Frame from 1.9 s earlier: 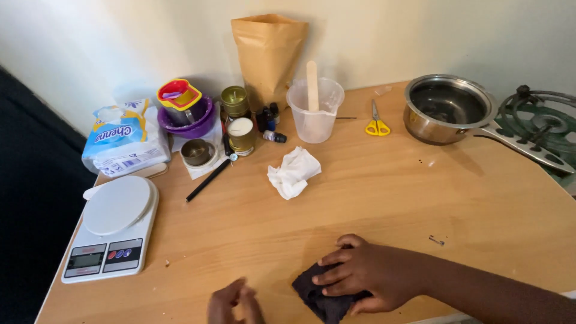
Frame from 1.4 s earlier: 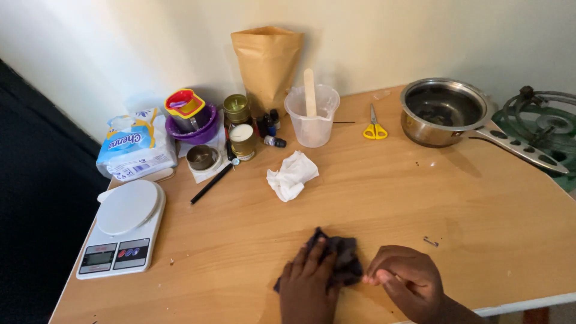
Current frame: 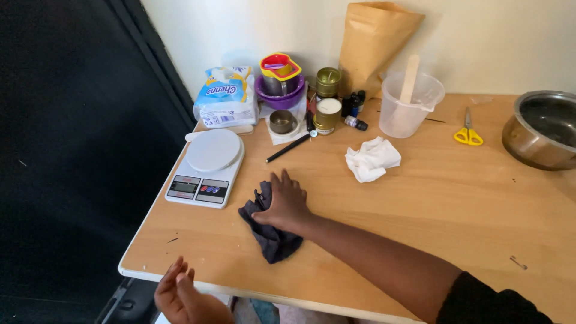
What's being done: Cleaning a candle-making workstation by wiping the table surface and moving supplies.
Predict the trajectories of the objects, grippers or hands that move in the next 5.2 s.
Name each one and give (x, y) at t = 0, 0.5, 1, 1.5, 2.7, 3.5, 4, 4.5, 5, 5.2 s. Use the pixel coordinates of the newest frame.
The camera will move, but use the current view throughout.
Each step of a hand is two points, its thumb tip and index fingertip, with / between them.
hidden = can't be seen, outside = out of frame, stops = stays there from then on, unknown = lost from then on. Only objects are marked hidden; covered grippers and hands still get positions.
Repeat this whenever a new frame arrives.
dark grey cloth: (270, 229) (271, 196) (249, 208) (203, 230) (138, 263) (320, 211) (382, 220) (367, 228) (380, 239) (377, 236)
left hand: (179, 276)/(177, 274) (160, 315)/(154, 288) (161, 311)/(153, 288) (115, 310)/(110, 289) (123, 317)/(122, 286) (222, 242)/(230, 218) (310, 230)/(322, 210) (396, 227)/(395, 207) (360, 217)/(366, 216) (361, 224)/(375, 221)
right hand: (254, 217)/(273, 173) (271, 197)/(266, 182) (241, 228)/(238, 214) (195, 251)/(193, 233) (134, 258)/(130, 253) (327, 202)/(315, 194) (393, 211)/(381, 188) (379, 225)/(368, 215) (388, 230)/(379, 229) (388, 228)/(385, 221)

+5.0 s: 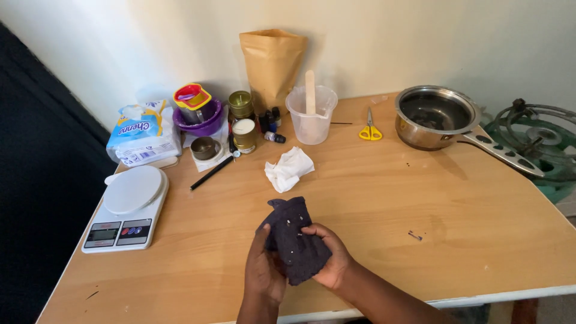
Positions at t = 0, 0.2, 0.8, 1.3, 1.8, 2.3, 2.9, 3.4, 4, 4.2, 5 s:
dark grey cloth: (294, 240) (292, 238) (301, 245) (291, 242) (367, 227) (514, 198) (337, 226) (380, 159) (328, 225) (336, 238) (279, 236)
crumpled white tissue: (289, 169) (289, 169) (289, 169) (289, 169) (289, 169) (289, 169) (280, 167) (236, 171) (240, 175) (250, 175) (365, 221)
left hand: (268, 225)/(278, 222) (275, 230)/(291, 224) (279, 232)/(292, 224) (295, 234)/(294, 226) (311, 231)/(297, 218) (229, 244)/(228, 235) (280, 183)/(271, 182) (244, 189)/(239, 190) (244, 196)/(239, 192) (247, 196)/(247, 194) (316, 256)/(309, 225)
right hand: (303, 231)/(294, 231) (300, 229)/(298, 223) (321, 225)/(312, 205) (321, 263)/(301, 249) (369, 238)/(366, 226) (521, 218)/(523, 194) (350, 240)/(347, 207) (386, 176)/(387, 151) (351, 253)/(331, 216) (317, 283)/(335, 233) (370, 229)/(363, 225)

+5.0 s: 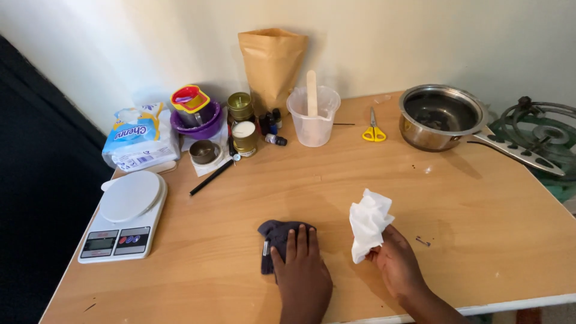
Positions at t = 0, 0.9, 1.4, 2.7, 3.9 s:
dark grey cloth: (282, 241) (197, 242) (160, 257) (160, 271) (160, 271)
crumpled white tissue: (370, 223) (334, 293) (328, 280) (317, 283) (331, 276)
left hand: (320, 260)/(311, 228) (216, 266)/(217, 237) (165, 287)/(176, 257) (293, 296)/(289, 276) (329, 277)/(330, 266)
right hand: (375, 231)/(367, 228) (354, 278)/(345, 277) (352, 276)/(341, 261) (352, 272)/(348, 242) (349, 308)/(338, 302)

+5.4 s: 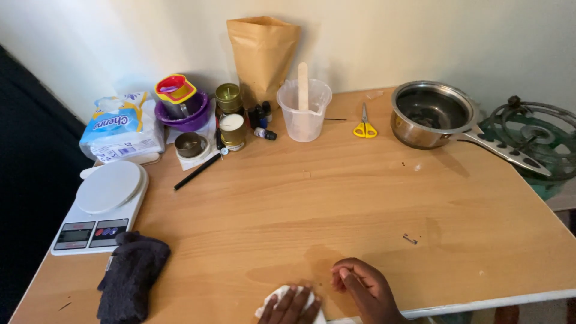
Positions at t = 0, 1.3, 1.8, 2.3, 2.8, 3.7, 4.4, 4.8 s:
crumpled white tissue: (286, 304) (180, 258) (184, 254) stops
white candle in gold tin: (231, 127) (231, 127) (231, 127) (231, 127) (231, 127) (232, 125) (360, 138) (362, 136)
left hand: (307, 312)/(318, 297) (240, 254)/(216, 237) (273, 253)/(266, 234) (285, 180)/(289, 178) (278, 189)/(272, 213) stops
right hand: (344, 270)/(332, 274) (339, 276)/(331, 283) (340, 277)/(331, 282) (344, 276)/(334, 281) (322, 234)/(324, 210) (223, 135)/(238, 111) (349, 148)/(364, 124) (351, 145)/(369, 122)

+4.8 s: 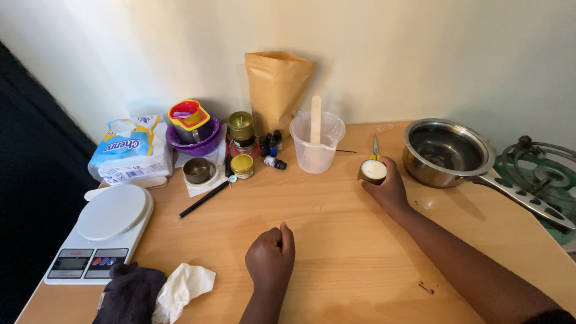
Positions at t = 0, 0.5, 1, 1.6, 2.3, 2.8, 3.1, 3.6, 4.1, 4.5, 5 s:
thin white tape roll: (201, 181) (201, 181) (201, 181) (201, 181) (189, 186) (178, 177) (207, 189) (333, 181) (346, 166) (355, 144) (357, 131)
empty dark metal tin: (197, 170) (197, 170) (197, 170) (197, 170) (197, 170) (197, 170) (197, 170) (197, 170) (186, 178) (258, 176) (348, 178)
left hand: (281, 227)/(277, 255) (280, 227)/(278, 255) (255, 215)/(257, 243) (217, 221)/(231, 244) (220, 221)/(222, 251) (223, 222)/(224, 250) (220, 222)/(221, 250) (228, 203)/(236, 220) (194, 188)/(194, 180) (260, 188)/(266, 184) (325, 209)/(325, 188)
right hand: (361, 182)/(379, 159) (360, 174)/(373, 155) (270, 194)/(269, 176) (179, 188)/(191, 148) (184, 192)/(192, 162) (171, 195)/(178, 159) (205, 211)/(207, 185) (325, 196)/(332, 179) (337, 181)/(337, 170) (346, 164)/(343, 148) (354, 191)/(359, 198)

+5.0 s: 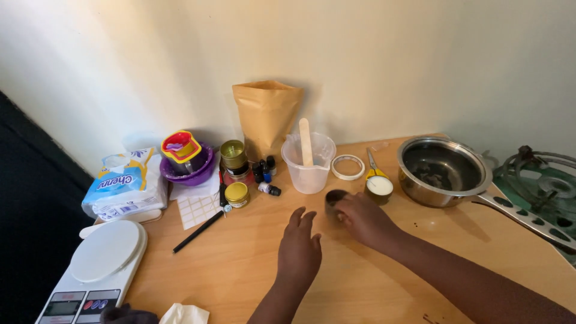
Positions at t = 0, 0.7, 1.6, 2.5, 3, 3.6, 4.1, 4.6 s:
empty dark metal tin: (337, 202) (343, 161) stops
purple bowl with stacked measuring cups: (186, 160) (186, 160) (183, 160) (221, 203) (303, 241) (304, 244) (313, 245) (307, 249)
left hand: (316, 237)/(314, 215) (225, 239)/(224, 231) (172, 168)/(165, 167) (216, 231)/(200, 218) (301, 271)/(284, 266) (248, 234)/(276, 221) (252, 242)/(278, 228) (251, 255)/(270, 233)
right hand: (345, 215)/(349, 223) (343, 189)/(339, 159) (191, 163)/(211, 153) (240, 208)/(239, 193) (325, 253)/(323, 234) (341, 244)/(330, 239) (357, 239)/(345, 235) (353, 240)/(336, 239)

